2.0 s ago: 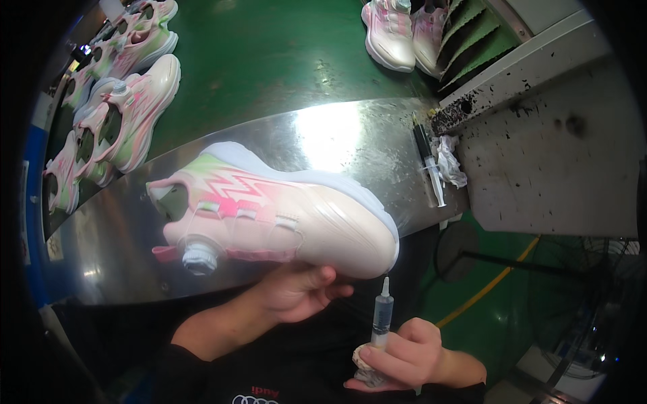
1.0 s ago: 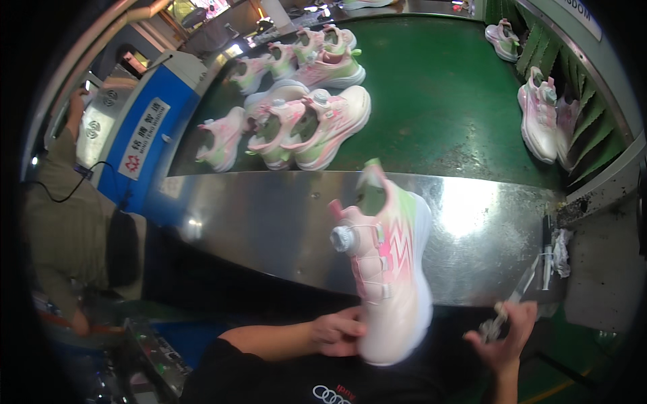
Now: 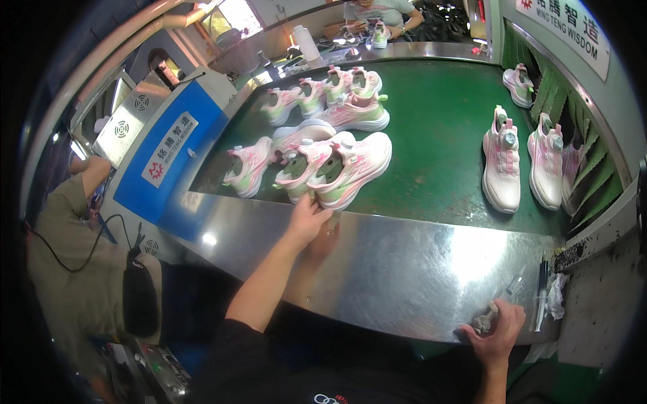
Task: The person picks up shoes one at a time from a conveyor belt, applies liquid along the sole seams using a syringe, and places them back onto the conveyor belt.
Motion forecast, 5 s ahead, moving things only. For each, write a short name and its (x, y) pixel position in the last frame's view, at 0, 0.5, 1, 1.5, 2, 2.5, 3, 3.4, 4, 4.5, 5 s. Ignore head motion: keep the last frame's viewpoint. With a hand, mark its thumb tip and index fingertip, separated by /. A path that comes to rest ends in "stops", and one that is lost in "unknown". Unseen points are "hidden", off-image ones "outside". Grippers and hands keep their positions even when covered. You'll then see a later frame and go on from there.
clear syringe with wrapped plunger: (498, 305) (493, 306) (501, 304) (488, 318) (480, 320) (444, 324) (437, 322) (445, 321) (448, 318) (440, 328) (435, 347)
pink and white sneaker: (351, 169) (345, 179) (371, 262) (362, 258) (393, 283) (377, 296) (372, 294) (380, 290) (385, 273) (385, 268) (390, 269)
left hand: (327, 207)/(314, 187) (329, 190)/(318, 168) (316, 300)/(318, 249) (357, 202)/(360, 199) (378, 262)/(393, 218) (375, 307)/(395, 248) (371, 311)/(393, 250) (372, 295)/(388, 236) (362, 252)/(388, 219) (360, 234)/(385, 213) (360, 222)/(391, 214)
right hand: (461, 326)/(498, 301) (459, 324)/(493, 303) (464, 334)/(498, 307) (456, 354)/(490, 315) outside/(496, 320) outside/(456, 334) outside/(450, 330) (497, 403)/(466, 332) (481, 398)/(462, 328) (460, 402)/(447, 339) outside/(442, 359)

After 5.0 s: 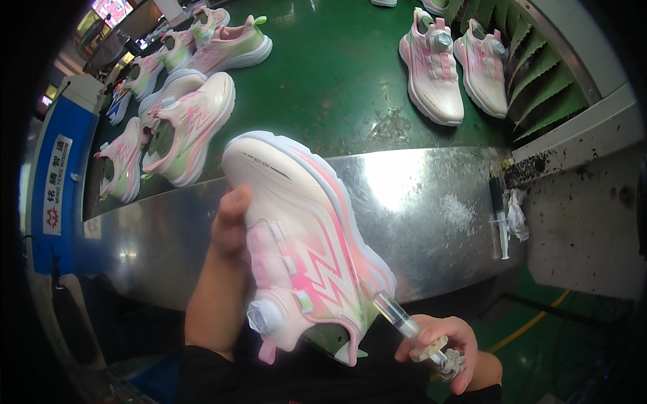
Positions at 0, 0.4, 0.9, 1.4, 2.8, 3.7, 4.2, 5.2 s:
clear syringe with wrapped plunger: (404, 323) (407, 337) (405, 336) (400, 328) (378, 359) (463, 387) (453, 377) (445, 360)
pink and white sneaker: (305, 245) (304, 240) (297, 243) (278, 254) (303, 283) (355, 279) (364, 265) (376, 249)
left hand: (240, 191)/(283, 162) (242, 171)/(287, 155) (238, 170)/(286, 155) (216, 191)/(257, 190) (286, 367)/(308, 320) (397, 336)/(414, 309) (402, 317)/(425, 298) (426, 310)/(444, 291)
right hand: (459, 394)/(420, 338) outside/(417, 355) outside/(421, 356) (427, 394)/(411, 345) outside/(382, 377) outside outside (416, 393)/(427, 383)

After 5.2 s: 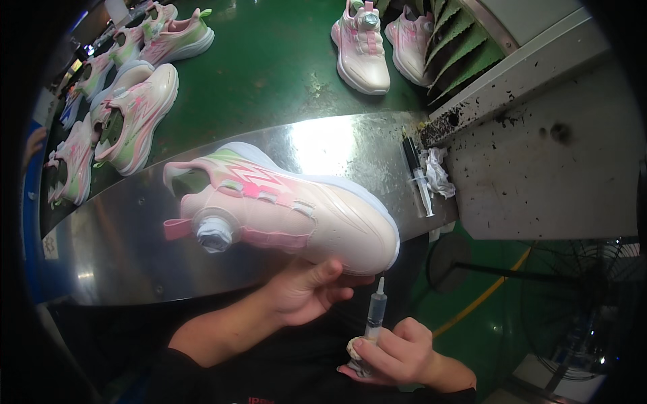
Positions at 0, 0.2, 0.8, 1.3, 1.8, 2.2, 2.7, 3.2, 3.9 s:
clear syringe with wrapped plunger: (374, 319) (373, 311) (384, 214) (377, 193) (385, 194) (388, 192) (392, 189) (386, 198) (380, 218)
pink and white sneaker: (283, 212) (286, 207) (260, 240) (326, 48) stops
pink and white sneaker: (136, 119) (136, 119) (136, 119) (136, 119) (143, 113) (140, 117) (146, 128) (196, 182) (203, 181)
left hand: (333, 261)/(355, 246) (333, 254)/(353, 239) (237, 318)/(252, 262) (257, 155)/(255, 141) (160, 123)/(143, 111) (165, 117)/(148, 96) (177, 134)/(156, 101) (178, 255)/(154, 196) (190, 129)/(208, 105)
right hand: (353, 359)/(358, 344) (351, 352)/(357, 336) (364, 234)/(372, 210) (350, 230)/(376, 190) (363, 214)/(378, 183) (364, 210)/(382, 184) (361, 215)/(391, 184) (365, 243)/(382, 205) (375, 279)/(381, 221)

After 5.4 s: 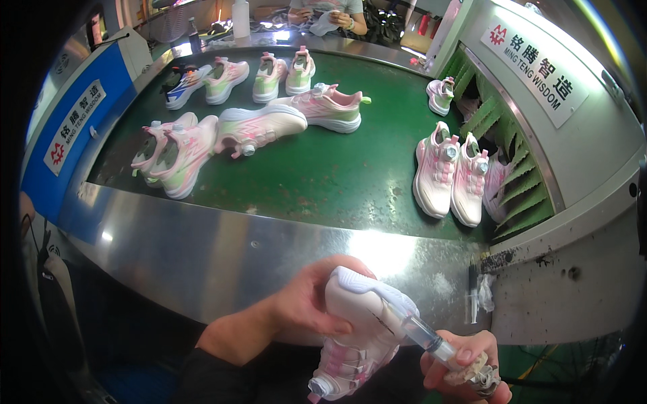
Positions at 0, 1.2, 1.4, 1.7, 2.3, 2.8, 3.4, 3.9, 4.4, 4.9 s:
clear syringe with wrapped plunger: (437, 345) (407, 344) (404, 354) (401, 368) (399, 374) (395, 364) (379, 362) (375, 372) (402, 397) outside
pink and white sneaker: (364, 331) (332, 297) (330, 296) (329, 294) (323, 294) (287, 301) (296, 325) (328, 331) (339, 330) (361, 329)
left hand: (348, 337)/(369, 276) (310, 252)/(333, 231) (311, 246)/(334, 229) (309, 232)/(338, 229) (315, 224)/(339, 225) (246, 238)/(256, 235) (217, 334)/(222, 322) (279, 389)/(283, 345) (316, 394)/(339, 366) (374, 381)/(392, 359)
right hand: outside/(458, 356) (451, 399)/(421, 358) outside/(416, 364) outside/(415, 379) outside/(413, 386) outside/(403, 374) outside/(386, 375) outside/(384, 386) outside outside

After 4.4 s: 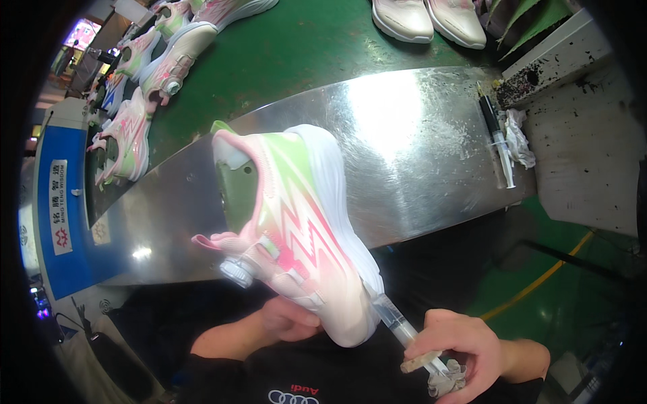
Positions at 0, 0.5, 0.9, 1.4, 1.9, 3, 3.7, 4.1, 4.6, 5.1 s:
clear syringe with wrapped plunger: (402, 329) (459, 349) (470, 334) (458, 323) (449, 318) (452, 156) (449, 163) (442, 178) (447, 159) (446, 161)
pink and white sneaker: (298, 234) (330, 229) (347, 220) (355, 200) (353, 191) (351, 27) outside stops
pink and white sneaker: (176, 63) (176, 63) (176, 63) (176, 63) (176, 63) (176, 63) (193, 54) (227, 32) (268, 41) (320, 19)
left hand: (308, 324)/(338, 277) (373, 297)/(399, 257) (392, 278)/(417, 244) (399, 257)/(425, 238) (410, 254)/(438, 231) (338, 92)/(345, 81) (183, 95)/(151, 91) (220, 75)/(187, 46) (231, 54)/(245, 53) (283, 30)/(288, 31)
right hand: outside/(410, 356) outside/(461, 386) outside/(463, 379) (422, 387)/(442, 358) (417, 361)/(427, 348) (419, 201)/(444, 162) (420, 201)/(447, 166) (416, 203)/(443, 168) stops

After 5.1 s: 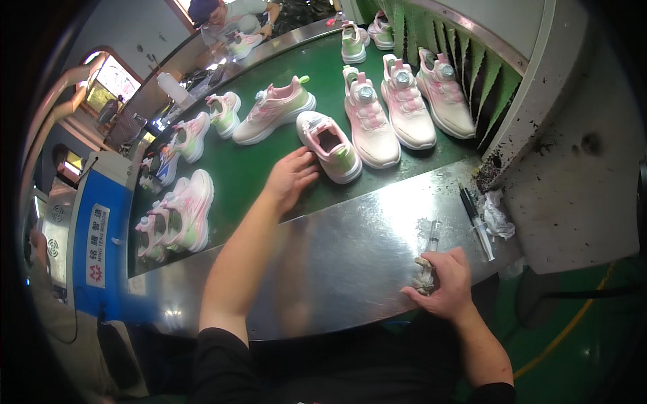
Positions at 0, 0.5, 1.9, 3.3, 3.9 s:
clear syringe with wrapped plunger: (430, 252) (429, 245) (433, 263) (341, 304) (316, 310)
pink and white sneaker: (193, 211) (193, 211) (297, 256) (290, 298) (285, 307)
left hand: (304, 154)/(308, 151) (173, 256)/(168, 248) (241, 223)/(244, 215) (280, 297)/(266, 245) (286, 314)/(267, 260)
right hand: (408, 287)/(424, 259) (404, 292)/(422, 260) (414, 308)/(431, 269) (440, 393)/(359, 309) (406, 386)/(328, 321)

